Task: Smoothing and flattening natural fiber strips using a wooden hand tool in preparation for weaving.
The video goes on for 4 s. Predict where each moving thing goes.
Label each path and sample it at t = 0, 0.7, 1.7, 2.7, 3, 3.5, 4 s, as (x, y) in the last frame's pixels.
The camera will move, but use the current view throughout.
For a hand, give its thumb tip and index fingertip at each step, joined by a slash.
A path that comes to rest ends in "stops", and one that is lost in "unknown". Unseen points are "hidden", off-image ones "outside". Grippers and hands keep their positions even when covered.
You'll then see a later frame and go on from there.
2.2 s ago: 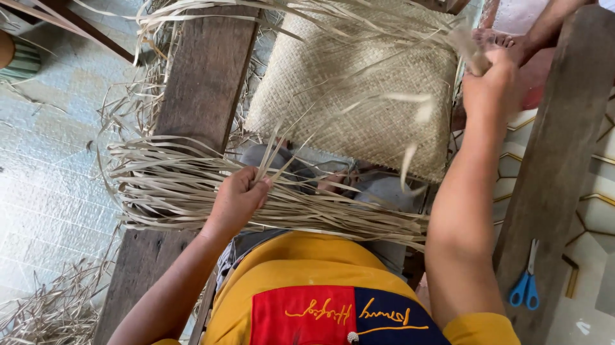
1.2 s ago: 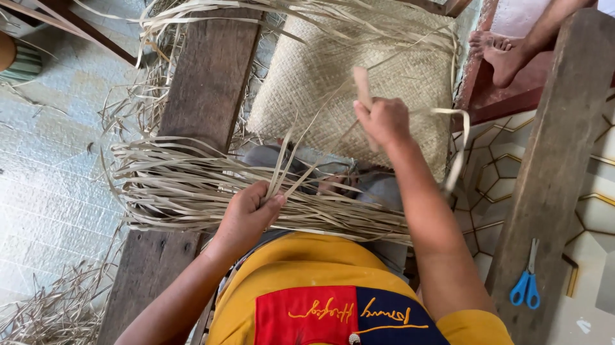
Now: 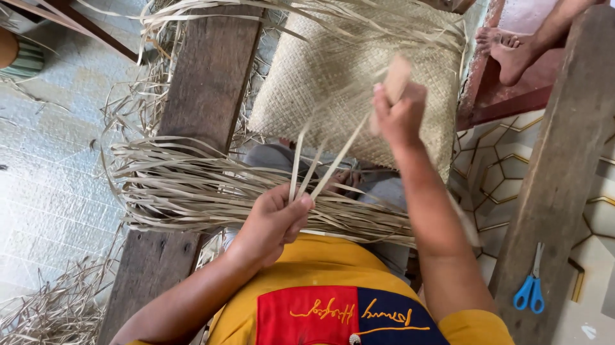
flat wooden smoothing tool: (390, 91) (322, 145) (482, 117) (410, 81) (432, 78) (360, 188) (412, 74)
small bunch of pale fiber strips: (341, 134) (321, 136) (335, 125) (349, 131) (353, 141) (338, 153) (360, 148)
left hand: (308, 199)/(308, 203) (305, 179)/(306, 188) (298, 179)/(301, 193) (299, 215)/(289, 240) (307, 204)/(311, 198) (319, 191)/(324, 189) (315, 214)/(289, 222)
right hand: (372, 86)/(382, 92) (311, 152)/(326, 159) (441, 111)/(438, 112) (398, 76)/(405, 92) (414, 73)/(401, 80) (327, 179)/(327, 181) (405, 66)/(405, 74)

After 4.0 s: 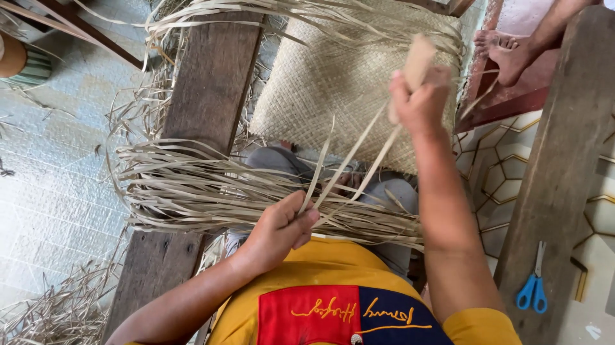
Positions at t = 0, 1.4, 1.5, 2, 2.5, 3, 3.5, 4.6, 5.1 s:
flat wooden smoothing tool: (411, 77) (451, 71) (428, 95) (329, 142) (446, 74) (330, 164) (393, 90) (438, 80) (321, 157)
small bunch of pale fiber strips: (360, 149) (359, 138) (366, 144) (338, 163) (349, 162) (333, 141) (346, 138) (353, 161) (341, 139)
left hand: (316, 213)/(292, 221) (308, 205)/(296, 221) (314, 200)/(302, 215) (315, 200)/(306, 212) (301, 237)/(295, 241) (297, 182)/(302, 196) (290, 229)/(293, 230) (298, 213)/(287, 225) (314, 185)/(310, 179)
right hand: (405, 69)/(404, 77) (434, 80)/(444, 83) (396, 107)/(405, 104) (315, 151)/(313, 142) (436, 63)/(444, 84) (314, 167)/(330, 180) (382, 90)/(393, 100) (426, 80)/(434, 100) (313, 166)/(317, 165)

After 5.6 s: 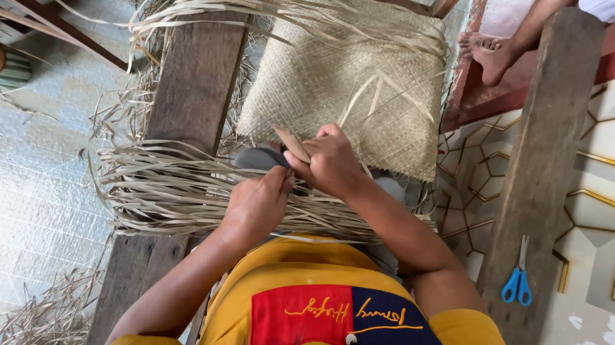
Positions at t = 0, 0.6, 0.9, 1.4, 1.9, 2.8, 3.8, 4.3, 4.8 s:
flat wooden smoothing tool: (295, 148) (381, 90) (332, 120) (397, 32) (304, 123) (316, 154) (380, 110) (325, 114) (461, 55)
small bunch of pale fiber strips: (327, 139) (307, 124) (321, 150) (331, 127) (305, 166) (295, 174) (297, 170) (299, 167) (295, 162)
left hand: (290, 181)/(282, 182) (223, 191)/(220, 169) (328, 160)/(311, 133) (299, 167)/(297, 181) (295, 164)/(297, 173) (271, 195)/(281, 185) (287, 184)/(287, 189) (288, 188)/(288, 195) (283, 183)/(269, 198)
right hand: (279, 156)/(297, 163) (370, 83)/(380, 110) (320, 125)/(341, 144) (389, 31)/(407, 30) (293, 132)/(315, 139) (295, 159)/(313, 173) (362, 109)/(354, 127) (313, 123)/(328, 126) (448, 48)/(435, 55)

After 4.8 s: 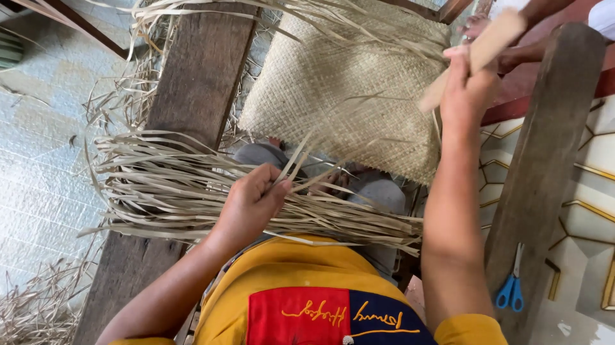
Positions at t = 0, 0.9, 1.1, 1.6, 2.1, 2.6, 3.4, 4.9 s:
flat wooden smoothing tool: (473, 60) (415, 95) (442, 92) (353, 181) (421, 92) (339, 152) (345, 138) (304, 152)
small bunch of pale fiber strips: (303, 161) (319, 174) (317, 160) (316, 176) (340, 165) (318, 181) (256, 170) (285, 176)
left hand: (290, 182)/(275, 197) (291, 209)/(288, 227) (283, 184)/(292, 197) (312, 177)/(317, 190) (299, 214)/(294, 221) (300, 201)/(295, 209) (335, 160)/(329, 153) (295, 180)/(297, 183)
right hand: (460, 53)/(446, 59) (401, 88)/(411, 104) (425, 88)/(425, 91) (320, 170)/(315, 171) (410, 83)/(414, 97) (325, 156)/(343, 164) (327, 147)/(342, 156) (293, 158)/(306, 161)

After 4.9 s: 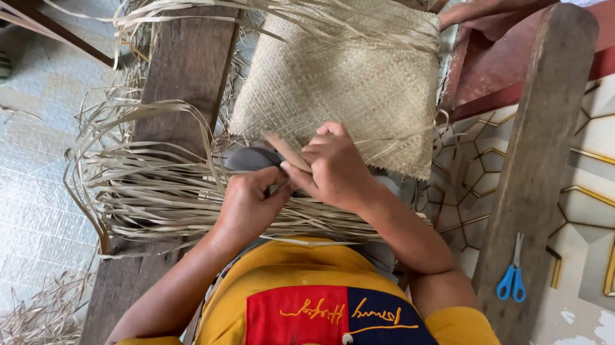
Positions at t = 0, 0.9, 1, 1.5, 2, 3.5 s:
flat wooden smoothing tool: (291, 155) (380, 129) (349, 151) (375, 89) (352, 111) (380, 132)
small bunch of pale fiber strips: (274, 180) (303, 148) (308, 155) (319, 159) (301, 170) (314, 159)
left hand: (286, 184)/(287, 187) (292, 161)/(300, 168) (303, 158)/(310, 163) (312, 190)/(312, 195) (275, 190)/(274, 194) (300, 168)/(291, 171)
right hand: (280, 162)/(295, 164) (356, 139)/(328, 135) (317, 156)/(305, 152) (353, 89)/(365, 82) (327, 121)/(339, 131) (363, 123)/(379, 141)

